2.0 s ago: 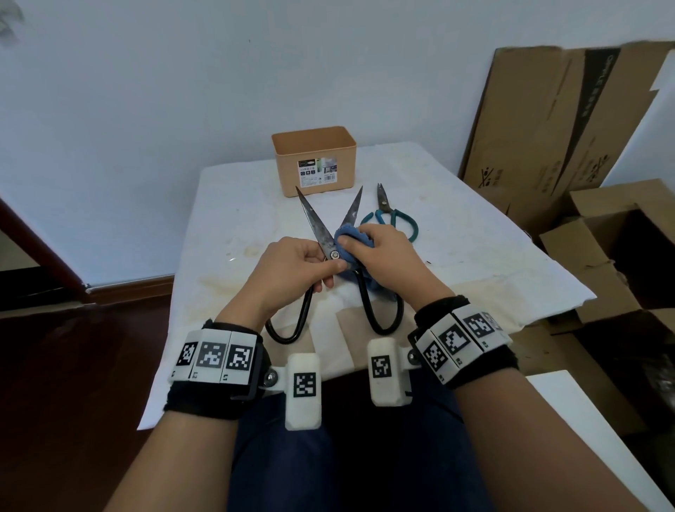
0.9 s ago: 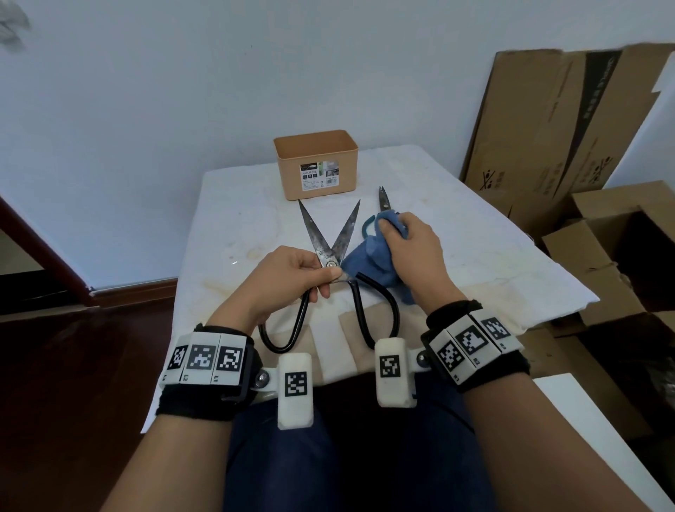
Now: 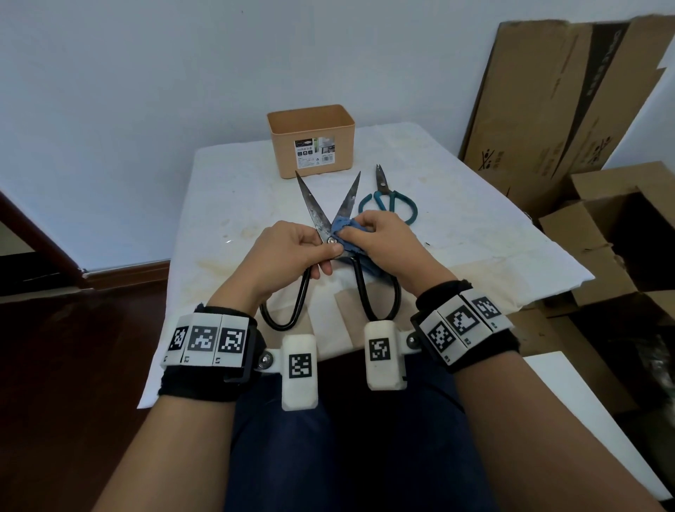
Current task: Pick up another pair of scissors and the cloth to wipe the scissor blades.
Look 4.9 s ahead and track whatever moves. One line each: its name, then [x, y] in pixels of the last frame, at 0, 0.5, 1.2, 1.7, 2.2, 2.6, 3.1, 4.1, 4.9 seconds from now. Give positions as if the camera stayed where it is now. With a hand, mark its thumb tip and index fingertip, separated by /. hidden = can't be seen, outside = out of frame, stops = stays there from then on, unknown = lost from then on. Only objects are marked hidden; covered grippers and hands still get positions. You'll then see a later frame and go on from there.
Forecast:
large black-handled scissors: [332, 242] [339, 238] [337, 236] [343, 235] [349, 237] [348, 239] [340, 239] stops
blue cloth: [352, 238] [357, 235] [367, 230] [365, 235] [370, 236] stops
left hand: [344, 246]/[327, 265] [349, 244]/[334, 260] [349, 241]/[334, 260] [355, 242]/[341, 257] [360, 245]/[346, 258] [358, 246]/[337, 262] [351, 245]/[335, 264] [356, 243]/[340, 258] [353, 243]/[338, 259]
right hand: [337, 227]/[347, 237] [349, 216]/[362, 237] [371, 202]/[361, 216] [347, 210]/[357, 219] [349, 208]/[373, 228] [355, 206]/[364, 228] [381, 203]/[375, 233] [353, 212]/[351, 221] [378, 204]/[377, 229]

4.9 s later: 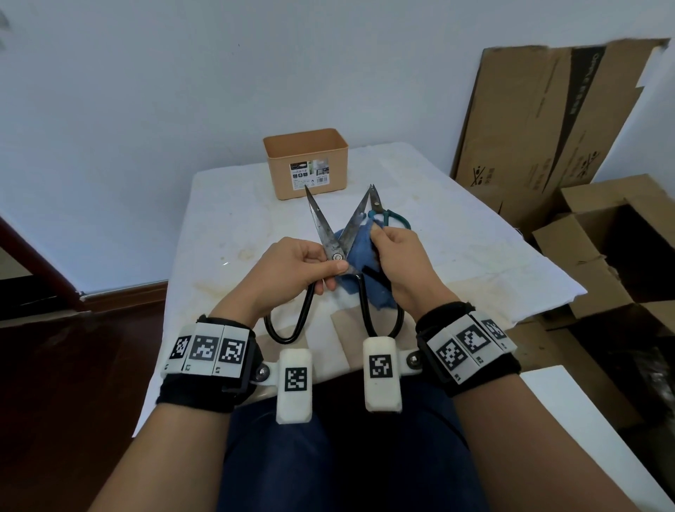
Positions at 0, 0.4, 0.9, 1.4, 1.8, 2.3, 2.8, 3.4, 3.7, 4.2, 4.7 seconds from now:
blue cloth: [364, 258] [361, 251] [362, 256] [363, 259] [365, 259] [375, 248] [364, 237] [358, 244] [362, 247] stops
right hand: [372, 225]/[371, 249] [350, 212]/[360, 245] [352, 220]/[362, 245] [359, 220]/[377, 249] [361, 217]/[377, 247] [394, 198]/[379, 230] [371, 223]/[358, 214] [354, 217]/[350, 223] [355, 221]/[354, 225] [360, 221]/[353, 229] [369, 221]/[355, 233]

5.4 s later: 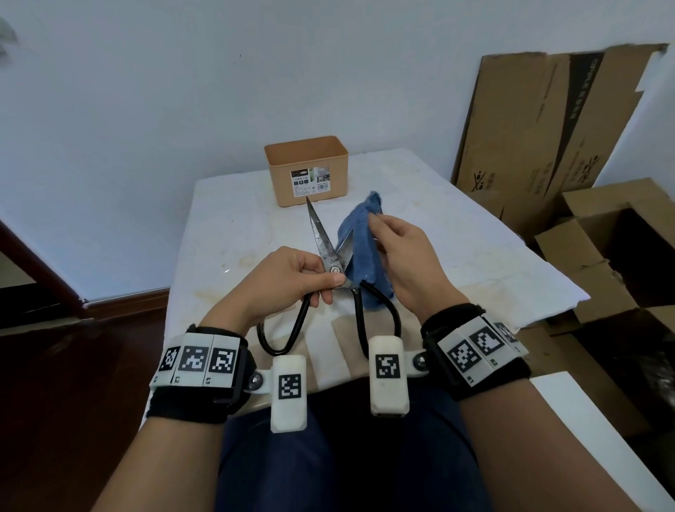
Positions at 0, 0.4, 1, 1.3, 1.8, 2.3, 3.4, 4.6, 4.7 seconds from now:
large black-handled scissors: [335, 270] [341, 272] [337, 272] [336, 268] [341, 268] [347, 267] [335, 276] [339, 257] [337, 260]
blue cloth: [364, 247] [372, 247] [376, 253] [361, 260] [359, 256] [366, 251] [401, 244] [381, 263] [378, 265]
left hand: [345, 277]/[327, 296] [351, 281]/[335, 296] [349, 280]/[331, 299] [349, 275]/[333, 293] [352, 277]/[337, 291] [356, 276]/[338, 291] [345, 283]/[320, 299] [342, 266]/[323, 268] [341, 268]/[321, 270]
right hand: [368, 216]/[356, 223] [375, 214]/[367, 231] [392, 225]/[377, 226] [363, 254]/[357, 245] [358, 256]/[345, 250] [369, 243]/[359, 247] [417, 211]/[406, 221] [362, 251]/[375, 261] [359, 253]/[364, 263]

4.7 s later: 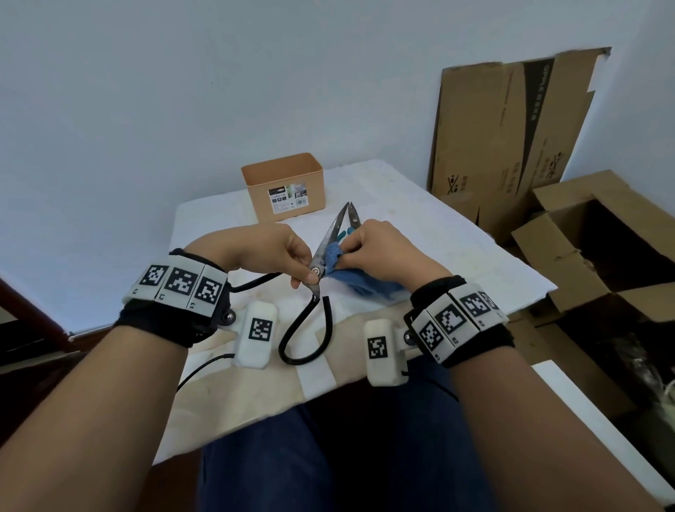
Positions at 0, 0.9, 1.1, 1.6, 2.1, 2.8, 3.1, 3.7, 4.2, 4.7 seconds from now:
large black-handled scissors: [315, 272] [291, 273] [284, 273] [290, 272] [304, 276] [293, 263] [306, 268] [338, 249] [323, 249] [280, 263]
blue cloth: [356, 273] [370, 269] [371, 261] [373, 262] [374, 262] [371, 257] [356, 276] [359, 275] [353, 269] [374, 258]
left hand: [320, 280]/[300, 284] [297, 280]/[273, 286] [289, 280]/[264, 287] [298, 276]/[275, 291] [313, 280]/[288, 297] [300, 267]/[284, 286] [314, 272]/[300, 291] [292, 251]/[307, 266] [321, 249]/[325, 249] [277, 259]/[286, 267]
right hand: [335, 264]/[340, 273] [351, 242]/[357, 257] [369, 225]/[372, 244] [386, 227]/[394, 214] [401, 270]/[409, 270] [353, 211]/[364, 216] [319, 231]/[324, 242] [364, 229]/[361, 229] [346, 229]/[347, 231] [402, 211]/[390, 219]

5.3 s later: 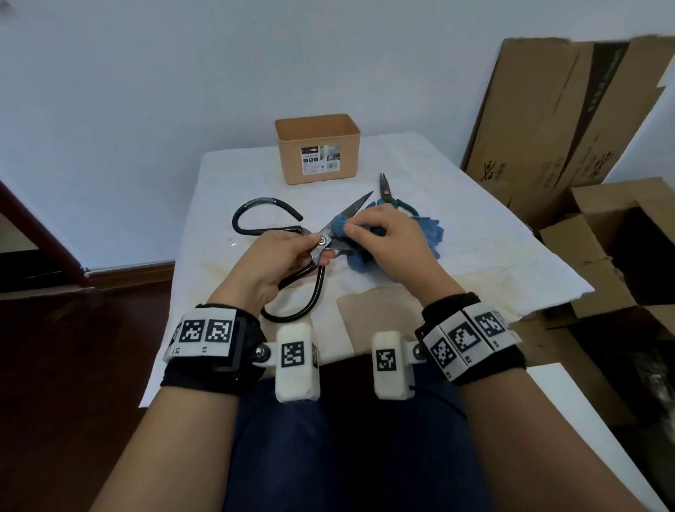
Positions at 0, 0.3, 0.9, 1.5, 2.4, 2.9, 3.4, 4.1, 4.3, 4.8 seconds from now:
large black-handled scissors: [322, 241] [327, 246] [338, 242] [337, 244] [336, 246] [341, 246] [343, 245] [330, 247] [337, 245] [340, 245]
left hand: [319, 236]/[328, 243] [325, 242]/[333, 250] [340, 243]/[343, 249] [338, 243]/[341, 250] [340, 242]/[340, 251] [342, 244]/[344, 248] [344, 246]/[344, 252] [332, 245]/[336, 250] [338, 244]/[340, 249] [341, 244]/[341, 250]
right hand: [347, 227]/[342, 228] [346, 237]/[354, 229] [345, 227]/[359, 238] [375, 206]/[388, 240] [345, 231]/[365, 237] [348, 232]/[369, 250] [357, 223]/[385, 248] [377, 209]/[383, 207] [349, 230]/[356, 225] [345, 232]/[355, 229]

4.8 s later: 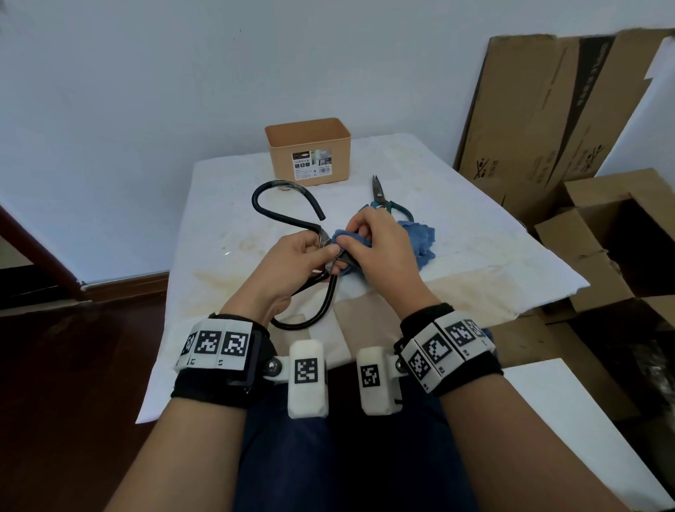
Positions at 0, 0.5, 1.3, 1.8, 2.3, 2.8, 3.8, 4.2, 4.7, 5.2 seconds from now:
blue cloth: [385, 244] [382, 240] [382, 251] [374, 248] [382, 239] [375, 240] [385, 244] [393, 236] [394, 219] [374, 239]
right hand: [338, 236]/[348, 234] [354, 216]/[363, 216] [346, 231]/[350, 239] [357, 224]/[360, 240] [392, 204]/[387, 223] [361, 206]/[365, 218] [380, 206]/[375, 228] [415, 195]/[406, 212] [416, 184]/[419, 181] [340, 225]/[335, 219]

